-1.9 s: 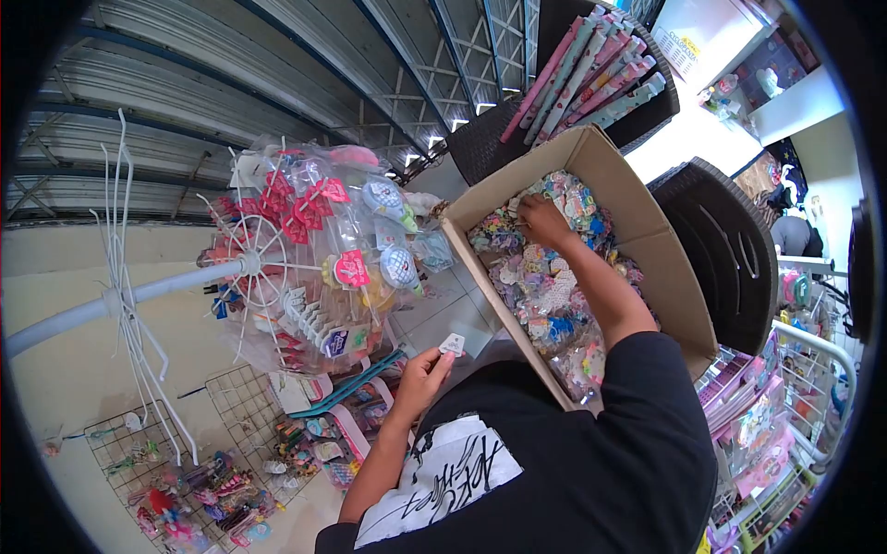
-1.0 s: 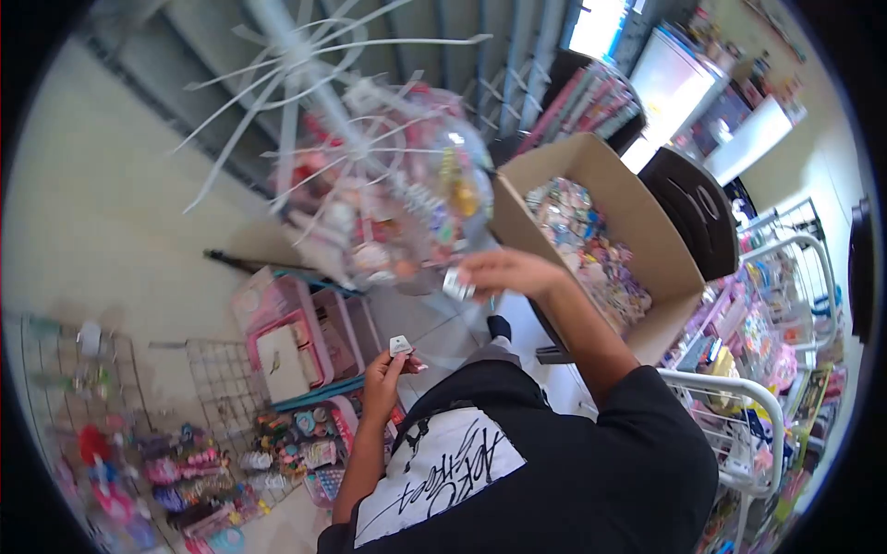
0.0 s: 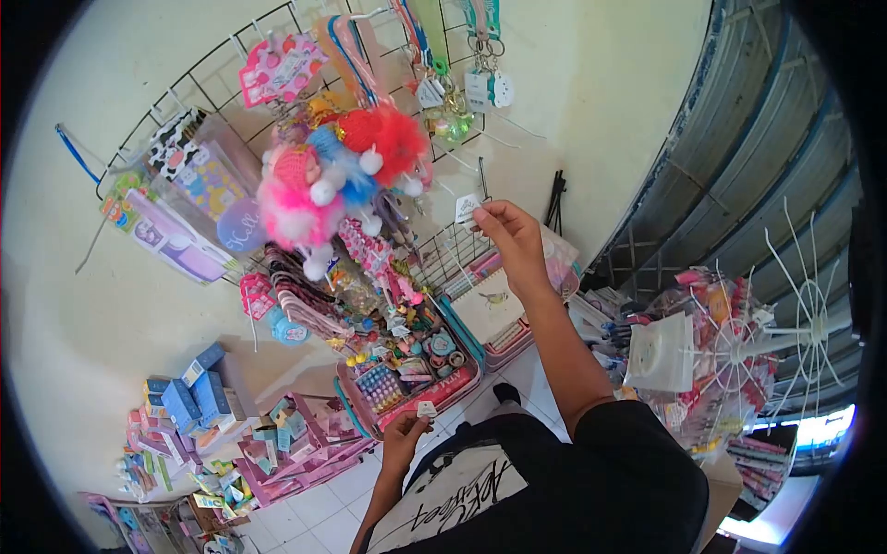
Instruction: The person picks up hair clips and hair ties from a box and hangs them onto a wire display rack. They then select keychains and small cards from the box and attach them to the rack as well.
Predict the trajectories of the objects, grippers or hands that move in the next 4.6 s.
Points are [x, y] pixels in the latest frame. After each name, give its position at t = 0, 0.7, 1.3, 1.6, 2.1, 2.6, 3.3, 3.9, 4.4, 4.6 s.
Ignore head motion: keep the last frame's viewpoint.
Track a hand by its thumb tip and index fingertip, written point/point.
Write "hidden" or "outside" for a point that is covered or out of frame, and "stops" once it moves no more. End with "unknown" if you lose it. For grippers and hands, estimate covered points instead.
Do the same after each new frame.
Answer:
small white hair accessory card: [425, 411] [459, 373] [466, 255] [463, 217] [443, 194] hidden hidden hidden hidden hidden
left hand: [425, 418]/[426, 417] [454, 380]/[456, 379] [463, 310]/[453, 297] [460, 349]/[454, 338] [450, 361]/[449, 354] [425, 406]/[426, 396] [595, 499]/[600, 486] [658, 519]/[681, 510] [661, 523]/[682, 513] [666, 524]/[686, 515]
right hand: [479, 215]/[473, 215] [438, 194]/[438, 191] [479, 253]/[476, 257] [476, 218]/[471, 226] [436, 185]/[431, 190] [459, 217]/[458, 218] [663, 493]/[663, 486] [676, 469]/[683, 465] [687, 474]/[690, 471] [699, 483]/[700, 481]

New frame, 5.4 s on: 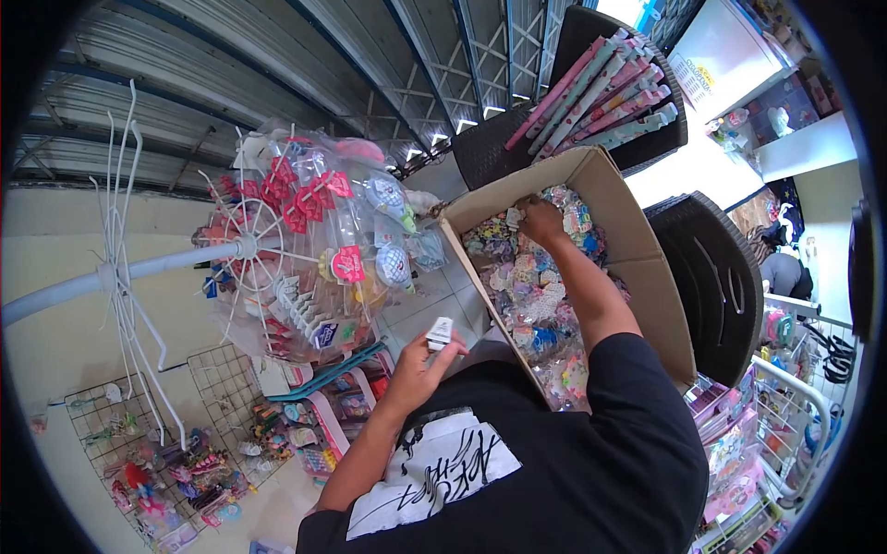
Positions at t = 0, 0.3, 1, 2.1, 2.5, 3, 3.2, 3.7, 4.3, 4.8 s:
small white hair accessory card: [439, 334] [413, 331] [426, 336] [279, 447] [283, 479] [275, 470] [264, 461] [232, 457] [162, 435] [164, 424]
small white hair accessory card: hidden hidden hidden [245, 443] [184, 444] [163, 434] [161, 425] hidden hidden hidden
left hand: [454, 340]/[461, 345] [418, 339]/[435, 352] [419, 344]/[428, 351] [281, 455]/[281, 447] [287, 484]/[286, 479] [279, 476]/[278, 471] [268, 467]/[268, 463] [236, 463]/[238, 462] [226, 456]/[223, 453] [242, 464]/[242, 461]
right hand: [523, 225]/[520, 209] [522, 225]/[515, 210] [530, 222]/[533, 219] [244, 443]/[240, 438] [184, 443]/[181, 437] [161, 432]/[157, 426] [159, 428]/[156, 425] [206, 454]/[208, 449] [161, 435]/[161, 430] [161, 426]/[161, 423]

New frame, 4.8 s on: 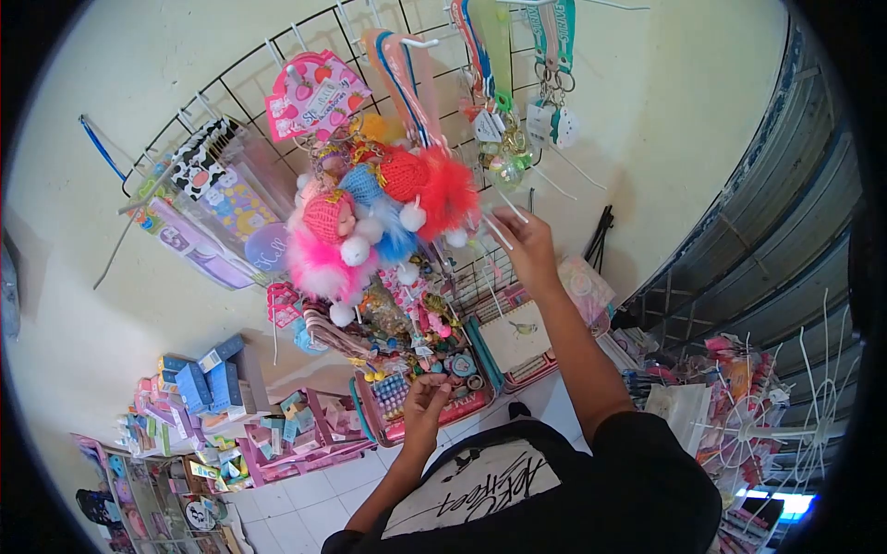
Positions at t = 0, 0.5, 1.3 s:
left hand: [447, 388]/[445, 380] [424, 407]/[421, 400] [546, 503]/[551, 495]
right hand: [489, 223]/[488, 218] [473, 212]/[473, 204] [584, 516]/[597, 501]

